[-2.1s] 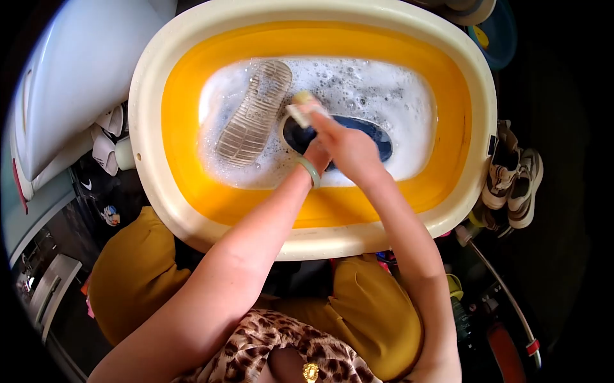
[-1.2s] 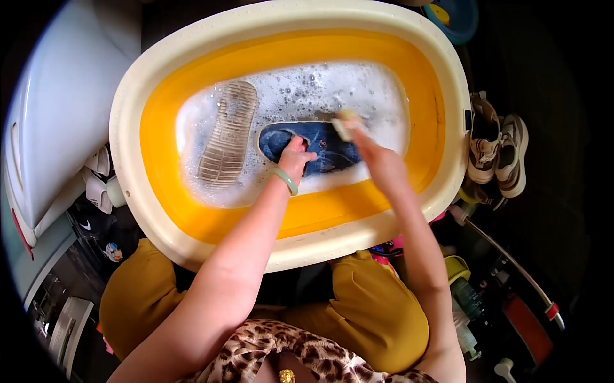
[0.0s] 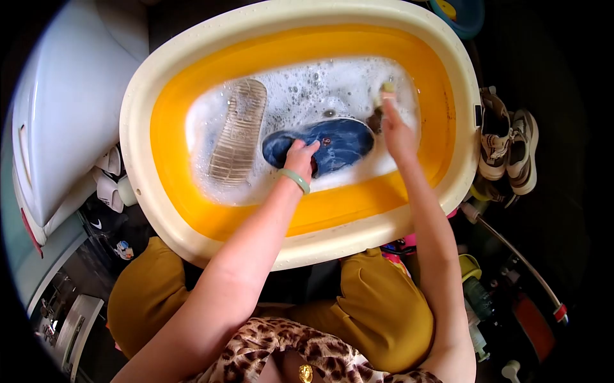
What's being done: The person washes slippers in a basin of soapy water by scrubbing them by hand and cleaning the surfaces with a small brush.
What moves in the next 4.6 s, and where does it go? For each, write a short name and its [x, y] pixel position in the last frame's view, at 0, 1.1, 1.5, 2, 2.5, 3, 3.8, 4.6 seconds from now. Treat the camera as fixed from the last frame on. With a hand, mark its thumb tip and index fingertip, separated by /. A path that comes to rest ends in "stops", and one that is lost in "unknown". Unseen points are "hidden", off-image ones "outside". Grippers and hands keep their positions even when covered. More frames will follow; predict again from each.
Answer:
small scrubbing brush: [388, 99] [312, 130] [380, 115] [309, 131] [306, 135] [317, 129] [337, 117] [287, 137]
left hand: [313, 125]/[310, 120] [307, 119]/[309, 116] [309, 124]/[310, 119] [310, 128]/[310, 119] [304, 120]/[306, 118] [309, 127]/[308, 120] [306, 127]/[306, 125] [297, 125]/[303, 123]
right hand: [377, 107]/[378, 88] [319, 141]/[312, 123] [383, 122]/[380, 105] [321, 138]/[313, 120] [320, 144]/[310, 127] [328, 140]/[318, 121] [338, 130]/[333, 110] [298, 145]/[289, 128]

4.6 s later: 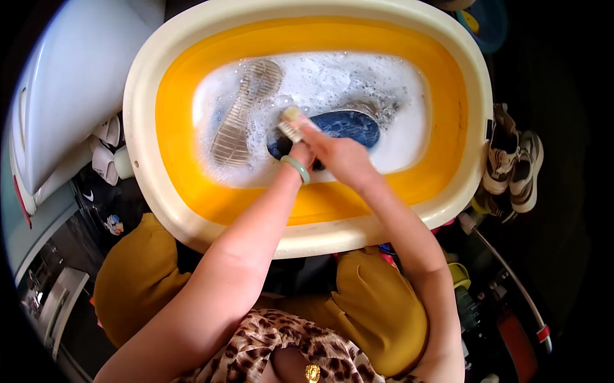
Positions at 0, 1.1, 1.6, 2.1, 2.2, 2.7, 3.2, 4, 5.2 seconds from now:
blue plush slipper: [325, 133] [317, 109] [312, 110] [311, 112] [308, 119] [308, 115] [308, 114] [311, 116] [306, 118]
small scrubbing brush: [296, 124] [311, 123] [304, 127] [302, 122] [310, 93] [327, 108] [371, 94] [325, 96] [319, 75]
left hand: [306, 114]/[312, 112] [278, 87]/[307, 87] [270, 92]/[297, 93] [274, 94]/[305, 95] [276, 92]/[304, 90] [277, 93]/[305, 85] [316, 104]/[309, 99] [285, 79]/[312, 82] [276, 86]/[302, 90]
right hand: [307, 134]/[299, 116] [320, 134]/[316, 111] [315, 141]/[303, 119] [320, 132]/[303, 111] [333, 101]/[311, 83] [343, 122]/[334, 98] [366, 110]/[366, 90] [330, 110]/[325, 90] [333, 86]/[323, 66]

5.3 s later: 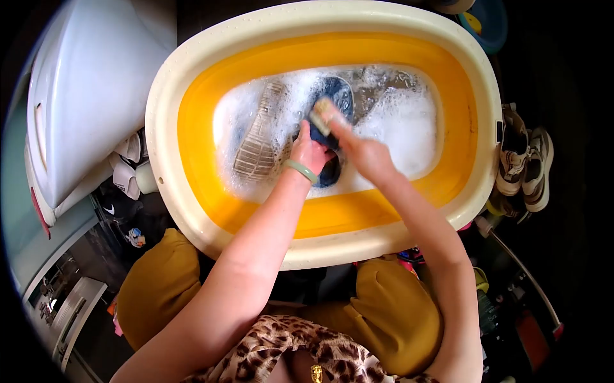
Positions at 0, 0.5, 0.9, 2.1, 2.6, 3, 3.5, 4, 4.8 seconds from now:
blue plush slipper: [327, 132] [327, 126] [326, 129] [320, 132] [321, 135] [318, 129] [337, 125] [340, 125] [325, 126]
small scrubbing brush: [326, 117] [330, 141] [374, 93] [345, 110] [411, 110] [320, 174] [346, 151] [348, 139] hidden
left hand: [294, 102]/[318, 103] [299, 108]/[316, 109] [300, 110]/[315, 116] [299, 104]/[312, 106] [291, 131]/[284, 127] [293, 148]/[278, 134] [320, 142]/[304, 123] [322, 126]/[320, 111] [285, 104]/[317, 92]
right hand: [339, 129]/[326, 110] [341, 149]/[327, 133] [380, 109]/[376, 88] [354, 124]/[346, 104] [403, 119]/[410, 97] [334, 174]/[328, 150] [352, 163]/[354, 136] [348, 129]/[342, 121] [344, 149]/[348, 150]

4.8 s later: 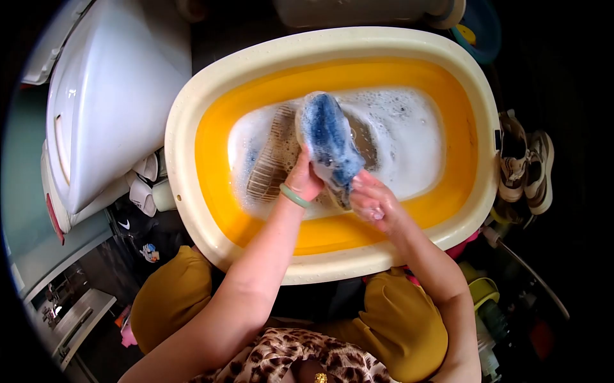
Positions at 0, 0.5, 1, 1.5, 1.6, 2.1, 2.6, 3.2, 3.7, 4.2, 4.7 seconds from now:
blue plush slipper: [331, 146] [314, 144] [317, 149] [329, 164] [319, 162] [331, 157] [341, 151] [347, 140] [351, 139] [350, 142] [331, 151]
left hand: [294, 127]/[322, 115] [280, 114]/[304, 107] [268, 113]/[304, 101] [299, 126]/[321, 124] [286, 124]/[313, 123] [303, 122]/[322, 120] [310, 121]/[328, 121] [304, 113]/[316, 111] [316, 116]/[314, 112] [321, 118]/[322, 117] [305, 120]/[318, 118]
right hand: [349, 167]/[353, 168] [322, 155]/[320, 148] [327, 173]/[320, 157] [329, 156]/[321, 149] [335, 187]/[327, 173] [334, 149]/[332, 150] [338, 148]/[337, 144] [343, 154]/[329, 154] [344, 153]/[333, 144] [345, 148]/[337, 142] [332, 141]/[331, 137]

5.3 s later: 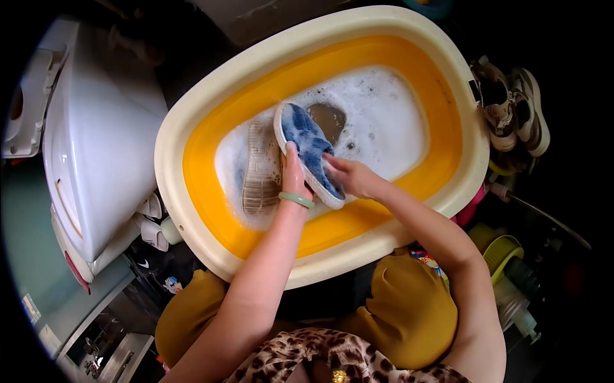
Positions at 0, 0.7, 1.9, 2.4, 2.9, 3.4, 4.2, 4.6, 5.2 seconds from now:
blue plush slipper: [309, 153] [296, 157] [336, 137] [323, 150] [313, 152] [316, 154] [312, 150] [326, 136] [327, 143]
small scrubbing brush: [331, 168] [341, 154] hidden hidden [332, 169] [334, 164] hidden hidden hidden
left hand: [279, 127]/[292, 121] [256, 136]/[285, 124] [301, 125]/[310, 128] [290, 132]/[304, 130] [283, 129]/[299, 125] [283, 123]/[301, 120] [283, 131]/[308, 131] [286, 127]/[301, 120] [291, 133]/[303, 130]
right hand: [322, 159]/[314, 147] [351, 161]/[345, 140] [335, 159]/[327, 148] [333, 169]/[324, 156] [327, 161]/[319, 159] [326, 153]/[317, 142] [311, 149]/[302, 142] [325, 157]/[316, 147] [322, 160]/[313, 151]

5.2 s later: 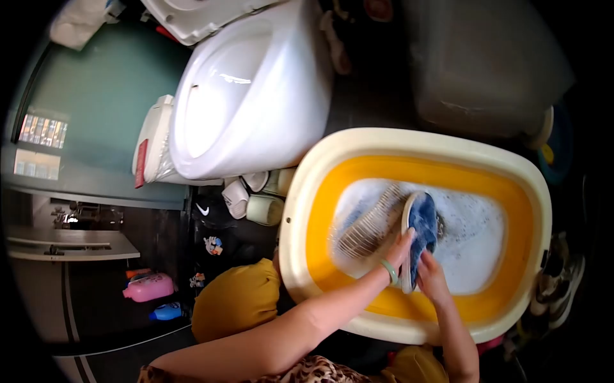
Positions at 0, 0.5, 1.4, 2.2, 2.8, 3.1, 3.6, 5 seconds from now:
blue plush slipper: [419, 238] [400, 237] [401, 235] [398, 231] [397, 230] [398, 230] [397, 232] [402, 233]
small scrubbing brush: hidden [448, 245] [415, 257] [411, 260] [402, 246] [411, 261] [431, 247] [424, 262]
left hand: [402, 214]/[408, 216] [388, 208]/[404, 214] [385, 214]/[407, 216] [382, 212]/[404, 216] [380, 211]/[402, 216] [380, 210]/[402, 214] [379, 209]/[402, 214] [401, 224]/[395, 215]
right hand: [408, 248]/[405, 237] [452, 253]/[452, 235] [424, 264]/[424, 242] [415, 268]/[416, 250] [407, 248]/[407, 232] [424, 271]/[424, 257] [444, 251]/[440, 240] [436, 267]/[433, 251]

